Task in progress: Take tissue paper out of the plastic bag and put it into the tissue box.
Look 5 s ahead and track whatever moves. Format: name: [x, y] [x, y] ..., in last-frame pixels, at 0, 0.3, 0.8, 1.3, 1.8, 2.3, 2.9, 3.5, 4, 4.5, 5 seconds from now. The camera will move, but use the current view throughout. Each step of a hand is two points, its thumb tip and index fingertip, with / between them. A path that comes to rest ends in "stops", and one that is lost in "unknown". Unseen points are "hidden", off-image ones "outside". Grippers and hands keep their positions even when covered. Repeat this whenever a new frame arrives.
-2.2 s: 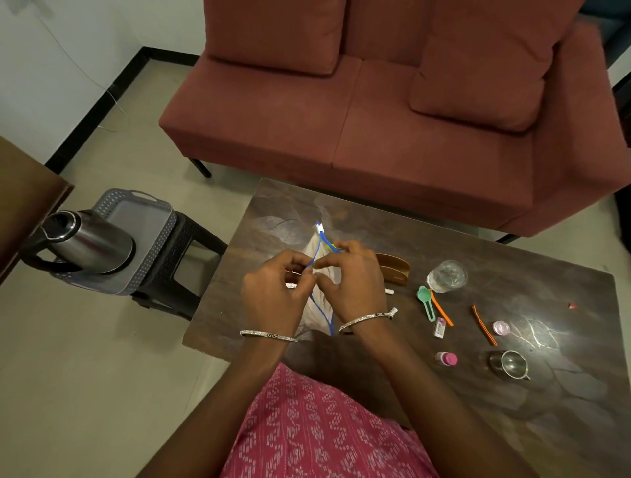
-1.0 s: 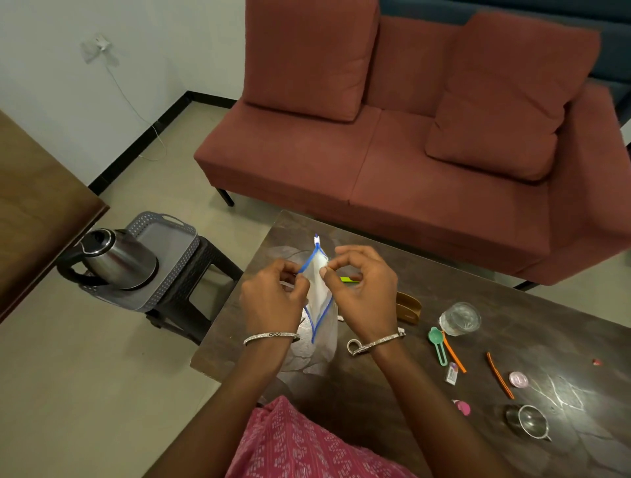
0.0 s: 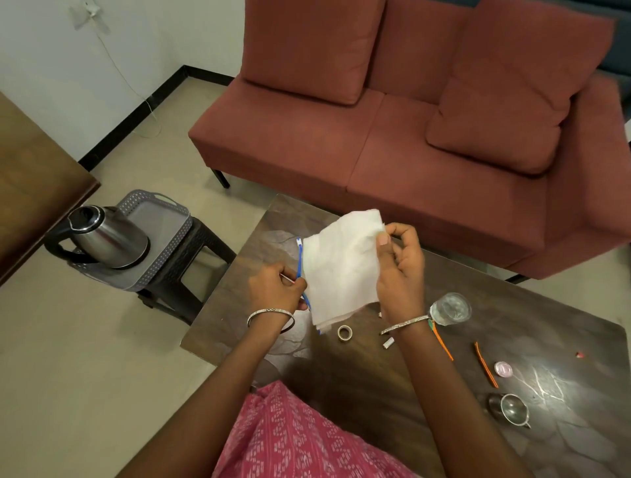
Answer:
clear plastic bag with blue zip: [296, 310] [292, 311] [251, 301] [264, 317] [275, 318] stops
white tissue paper: [342, 268] [366, 255] [364, 281] [360, 298] [354, 301] [349, 282] [327, 270] [346, 291] [402, 277] [432, 275] [410, 277]
left hand: [303, 280]/[298, 284] [287, 292]/[286, 293] [239, 282]/[239, 281] [276, 305]/[276, 307] [318, 266]/[333, 294] [331, 241]/[335, 244] [293, 237]/[296, 219] [294, 257]/[300, 255] [348, 269]/[348, 249] [383, 258]/[383, 249] [378, 270]/[376, 256]
right hand: [381, 230]/[377, 233] [397, 236]/[384, 235] [389, 262]/[380, 263] [379, 282]/[373, 282] [376, 281]/[362, 280] [370, 276]/[365, 267] [355, 276]/[359, 264] [380, 313]/[389, 298] [455, 291]/[447, 288] [458, 267]/[452, 248] [434, 291]/[431, 275]

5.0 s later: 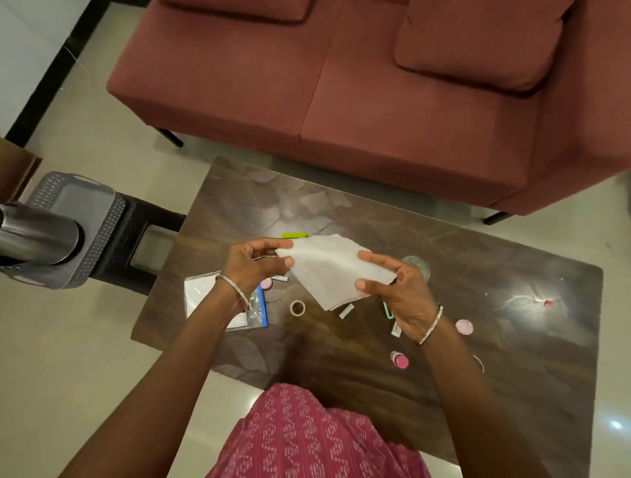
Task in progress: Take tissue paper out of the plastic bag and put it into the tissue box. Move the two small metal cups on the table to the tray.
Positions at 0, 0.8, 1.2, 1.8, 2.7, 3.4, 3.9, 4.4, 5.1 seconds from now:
white tissue paper: [331, 268] [348, 268] [345, 263] [344, 264] [343, 257] stops
small metal cup: [270, 261] [270, 261] [270, 261] [270, 261] [270, 261] [270, 261] [276, 259] [284, 265] [391, 343]
left hand: [293, 263]/[291, 246] [318, 243]/[317, 251] [321, 244]/[324, 248] [318, 247]/[317, 252] [304, 252]/[302, 262] [267, 303]/[262, 295] [275, 271]/[264, 245] [290, 279]/[277, 253] [408, 361]/[386, 331]
right hand: [357, 283]/[360, 259] [367, 263]/[370, 266] [367, 270]/[369, 269] [368, 263]/[369, 273] [372, 273]/[368, 277] [328, 318]/[328, 324] [334, 311]/[331, 314] [338, 311]/[334, 314] [507, 385]/[505, 399]

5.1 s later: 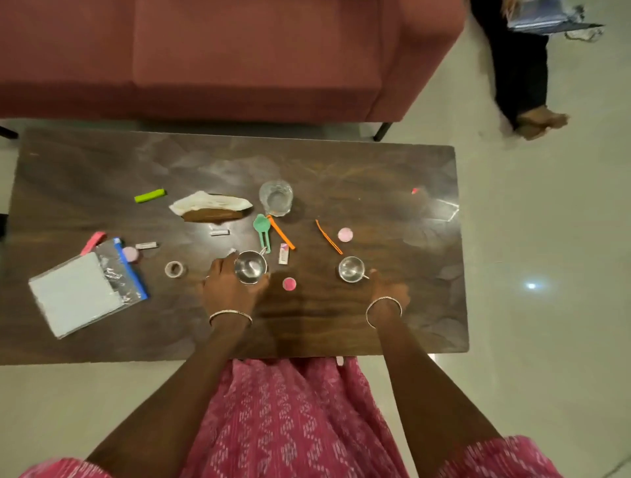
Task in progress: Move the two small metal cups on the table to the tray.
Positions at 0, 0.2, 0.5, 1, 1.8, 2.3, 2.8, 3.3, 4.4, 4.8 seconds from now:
small metal cup: [249, 267] [270, 267] [274, 263] [255, 281] outside outside outside outside outside outside
small metal cup: [351, 269] [348, 269] [345, 269] [331, 267] [114, 359] outside outside outside outside outside
left hand: [267, 278]/[240, 257] [289, 277]/[262, 258] [290, 274]/[264, 254] [276, 286]/[241, 276] [7, 438]/outside outside outside outside outside outside
right hand: [373, 271]/[378, 284] [356, 254]/[354, 274] [347, 249]/[348, 267] [311, 269]/[341, 266] [66, 393]/[112, 364] outside outside outside outside outside

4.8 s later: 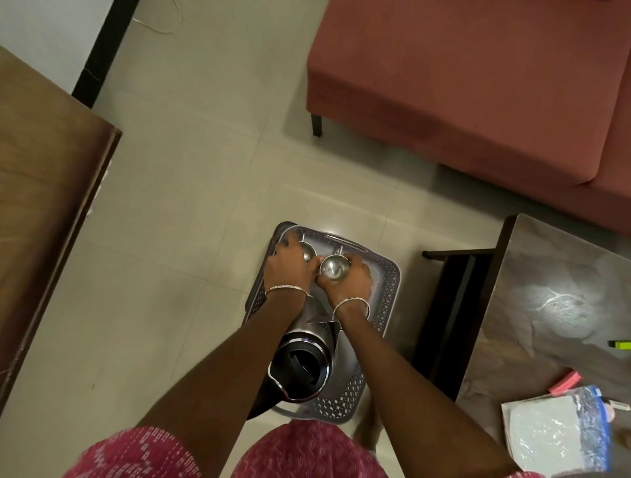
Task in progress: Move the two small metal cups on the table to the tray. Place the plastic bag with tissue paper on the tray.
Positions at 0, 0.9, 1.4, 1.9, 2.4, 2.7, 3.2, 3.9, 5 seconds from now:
clear plastic bag with blue zip: [555, 432] [555, 432] [555, 432] [555, 432] [555, 432] [555, 432] [563, 438] outside outside
left hand: [319, 256]/[291, 234] [287, 263]/[295, 262] [446, 373]/[448, 369] outside outside [594, 470]/[592, 462] [588, 448]/[584, 436] outside unknown
right hand: [316, 273]/[342, 259] [362, 306]/[367, 299] [483, 410]/[468, 403] outside outside outside/[625, 465] [616, 457]/[617, 458] outside unknown

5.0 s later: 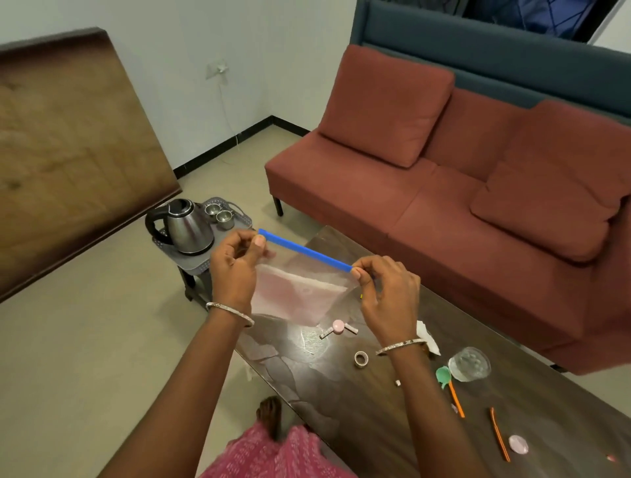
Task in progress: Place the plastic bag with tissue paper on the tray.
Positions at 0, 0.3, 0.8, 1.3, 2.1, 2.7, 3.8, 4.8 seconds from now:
clear plastic bag with blue zip: [301, 281] [285, 274] [204, 261] [158, 240] [194, 179] [210, 195] [215, 213] [215, 215]
left hand: [263, 239]/[264, 241] [245, 233]/[248, 237] [143, 219]/[134, 212] [108, 218]/[106, 199] [165, 160]/[171, 152] [189, 172]/[193, 171] [189, 190]/[197, 184] [190, 221]/[196, 223]
right hand: [357, 268]/[355, 273] [335, 258]/[340, 246] [233, 236]/[229, 237] [176, 208]/[167, 198] [198, 167]/[204, 164] [212, 187]/[216, 186] [212, 209]/[228, 202] [210, 248]/[221, 245]

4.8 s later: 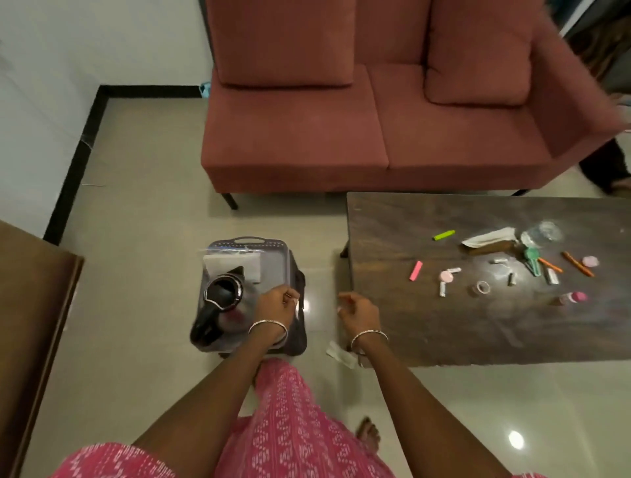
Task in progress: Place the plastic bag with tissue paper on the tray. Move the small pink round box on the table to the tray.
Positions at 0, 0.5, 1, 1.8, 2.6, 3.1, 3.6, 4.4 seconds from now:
small pink round box: [447, 277] [447, 277] [447, 277] [445, 276] [472, 276] [511, 270] [511, 270] [441, 319]
small pink round box: [590, 261] [590, 261] [590, 261] [590, 261] [590, 261] [588, 259] [591, 261] [480, 301]
left hand: [289, 303]/[298, 299] [431, 352]/[440, 351] [480, 329]/[488, 329] [462, 278]/[450, 271] [493, 272]/[481, 266] [533, 270]/[526, 258] [534, 271]/[526, 259] [466, 327]/[455, 309]
right hand: [342, 312]/[340, 299] [492, 375]/[483, 361] [548, 357]/[540, 347] [538, 292]/[528, 289] [566, 273]/[559, 270] [592, 260]/[589, 256] [590, 257]/[592, 254] [487, 313]/[481, 293]

